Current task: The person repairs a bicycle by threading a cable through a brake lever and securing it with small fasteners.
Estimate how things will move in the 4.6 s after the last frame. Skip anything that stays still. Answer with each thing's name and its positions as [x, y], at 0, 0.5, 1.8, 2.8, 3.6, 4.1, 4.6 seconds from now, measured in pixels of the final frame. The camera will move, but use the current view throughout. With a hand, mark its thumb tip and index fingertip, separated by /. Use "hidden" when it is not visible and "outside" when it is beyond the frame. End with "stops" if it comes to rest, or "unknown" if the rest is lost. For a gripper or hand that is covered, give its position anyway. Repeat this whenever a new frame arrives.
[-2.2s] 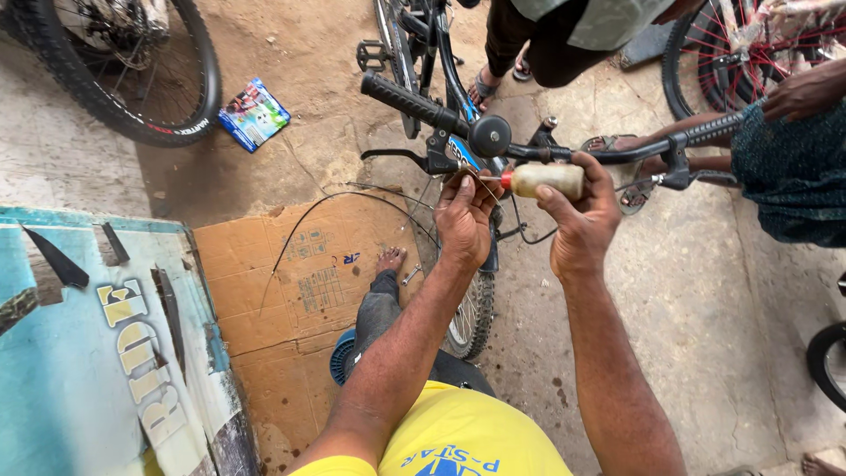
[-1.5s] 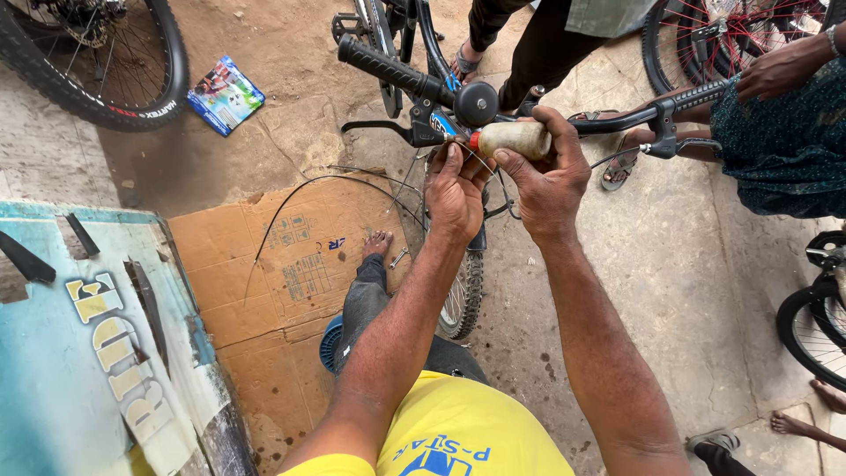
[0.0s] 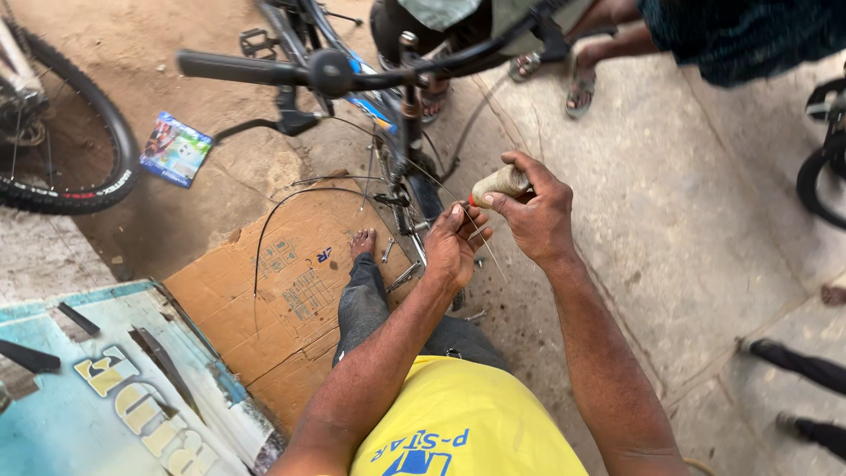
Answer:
small oil bottle with red nozzle: [498, 186] [507, 258] [497, 401] hidden outside stops
thin steel brake cable: [447, 192] [467, 240] hidden hidden hidden hidden hidden
left hand: [454, 209]/[465, 204] [486, 267]/[495, 266] [456, 366]/[459, 364] [288, 337]/[281, 331] [355, 302]/[350, 295] outside/[375, 472] outside/[351, 468]
right hand: [484, 196]/[502, 157] [529, 262]/[546, 236] [532, 400]/[525, 391] [444, 415]/[459, 418] outside outside outside

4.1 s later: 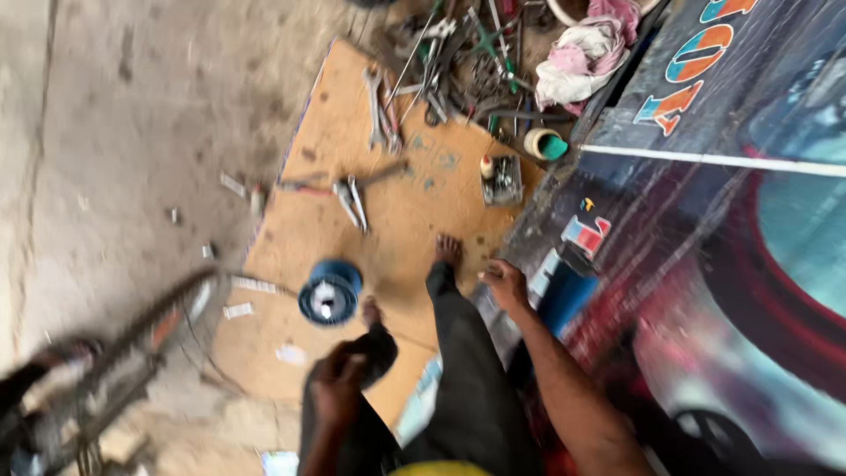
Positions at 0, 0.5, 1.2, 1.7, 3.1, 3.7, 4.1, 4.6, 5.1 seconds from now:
small oil bottle with red nozzle: [488, 168] [488, 168] [513, 135] [511, 131] hidden hidden hidden hidden hidden
left hand: [358, 361]/[350, 348] [451, 278]/[442, 270] [465, 253]/[455, 249] [467, 252]/[457, 247] [462, 266]/[451, 260] [482, 197]/[490, 182] [486, 191]/[493, 172] [480, 190]/[491, 176] [479, 194]/[484, 183]
right hand: [480, 275]/[487, 264] [480, 195]/[497, 181] [508, 143]/[522, 132] [511, 170]/[519, 159] [497, 188]/[506, 168] [494, 190]/[499, 178] [497, 209]/[495, 195] [500, 198]/[494, 179] [497, 200]/[493, 190]

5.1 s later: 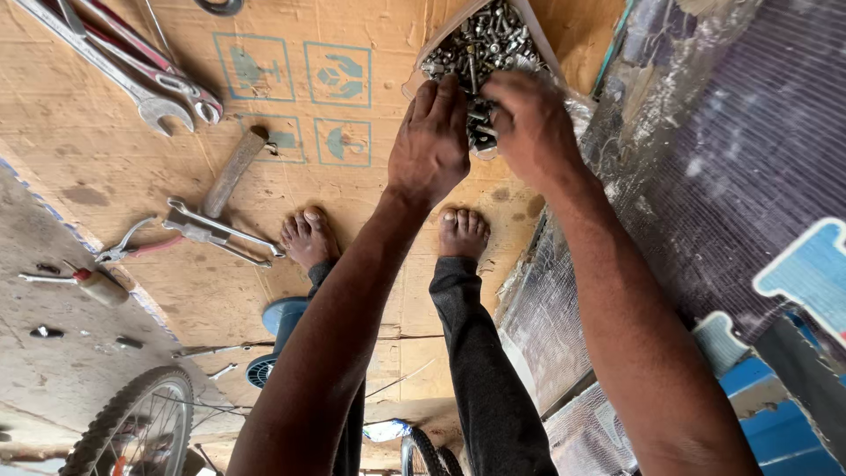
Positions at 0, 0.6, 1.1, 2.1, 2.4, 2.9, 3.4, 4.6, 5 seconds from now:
left hand: [452, 117]/[456, 81] [450, 113]/[450, 76] [471, 137]/[491, 75] [488, 160]/[496, 114] [484, 164]/[488, 112] [486, 165]/[489, 115] [495, 192]/[497, 141] [505, 193]/[509, 134] [460, 145]/[449, 123]
right hand: [501, 111]/[485, 89] [519, 101]/[502, 55] [527, 87]/[516, 51] [500, 78]/[461, 55] [511, 74]/[499, 26] [522, 101]/[528, 42] [487, 92]/[459, 72] [516, 114]/[539, 42] [506, 81]/[537, 4]

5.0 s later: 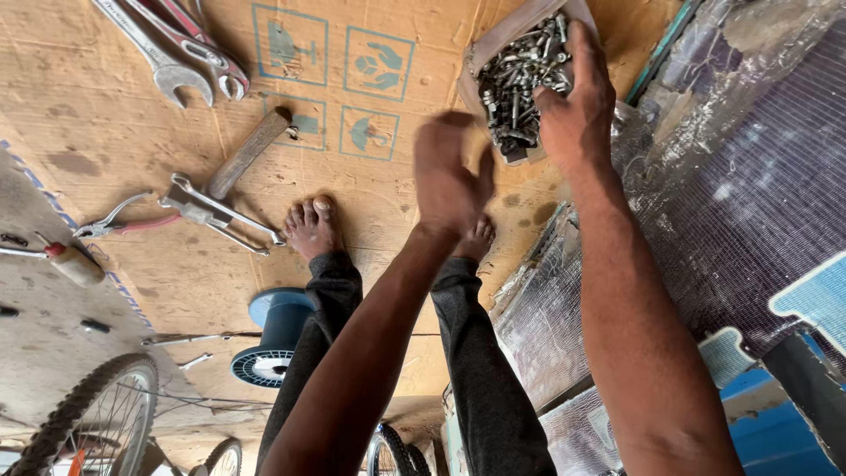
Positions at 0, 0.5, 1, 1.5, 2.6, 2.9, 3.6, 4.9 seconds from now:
clear plastic tub of nuts and bolts: [529, 79] [532, 98] [506, 114] stops
small clear plastic bag of parts: hidden [574, 99] [574, 99] [493, 137] [505, 143] [505, 142] [505, 141] [410, 172]
left hand: [493, 147]/[485, 124] [464, 144]/[469, 144] [448, 283]/[439, 271] [497, 407]/[484, 384] [490, 369]/[472, 342] stops
right hand: [541, 89]/[582, 17] [488, 126]/[481, 68] [515, 122]/[541, 78] [454, 185]/[454, 142] [444, 175]/[447, 125] [466, 142]/[476, 104] [523, 164]/[540, 130] [480, 112]/[528, 84]

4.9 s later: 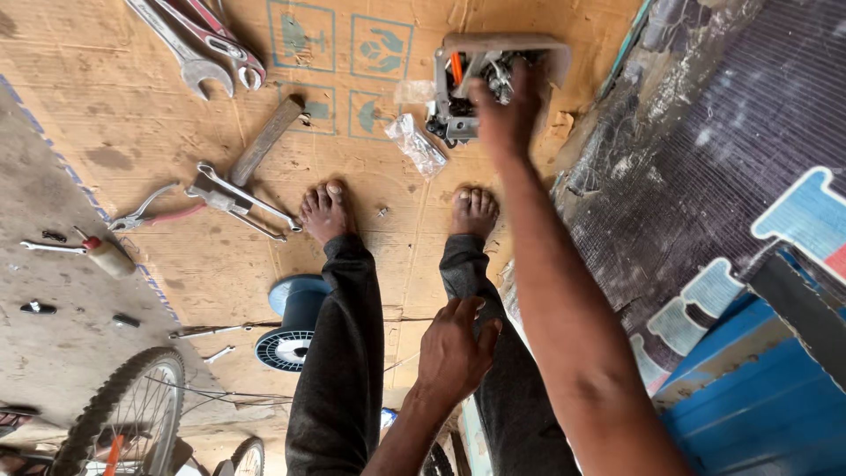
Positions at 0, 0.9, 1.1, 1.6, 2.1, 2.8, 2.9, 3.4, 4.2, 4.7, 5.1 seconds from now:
right hand: [470, 86]/[513, 57] [519, 128]/[539, 117] [504, 123]/[513, 113] [480, 116]/[505, 78] [453, 147]/[457, 104] [504, 144]/[499, 106] [507, 151]/[501, 114] [498, 166]/[494, 122] [484, 162]/[488, 130] [503, 123]/[503, 71] [493, 119]/[476, 71]

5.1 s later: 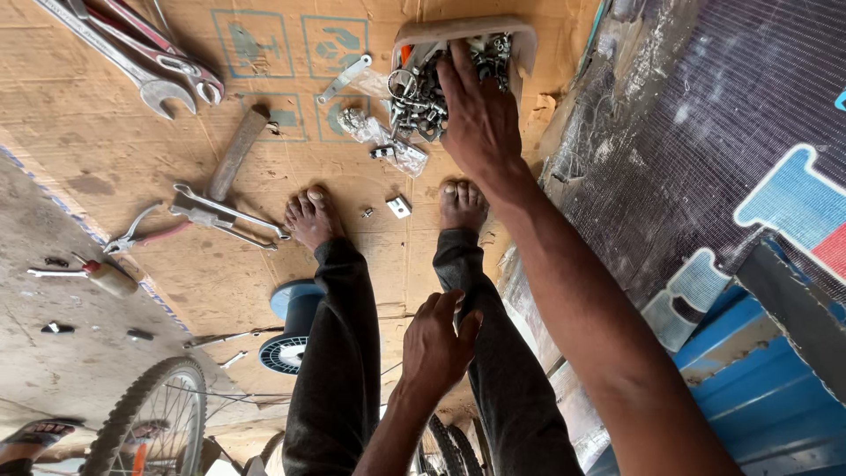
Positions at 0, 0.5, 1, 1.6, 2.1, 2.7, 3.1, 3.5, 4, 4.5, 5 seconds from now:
clear plastic tub of nuts and bolts: [461, 73] [461, 73] [461, 73] [465, 74] [470, 82] [487, 92] stops
left hand: [478, 317]/[459, 294] [477, 315]/[458, 293] [476, 316]/[458, 292] [473, 317]/[456, 293] [475, 311]/[459, 286] [475, 313]/[459, 289] [480, 319]/[462, 295] [480, 318]/[462, 293] [482, 309]/[465, 287] [459, 280]/[456, 271] [371, 275]/[379, 268]
right hand: [473, 111]/[450, 62] [486, 106]/[460, 66] [493, 118]/[483, 67] [474, 128]/[471, 131] [494, 133]/[490, 138] [509, 155]/[512, 148] [458, 114]/[480, 78] [458, 159]/[461, 114] [455, 251]/[460, 228] [390, 341]/[404, 308] [365, 311]/[353, 290]

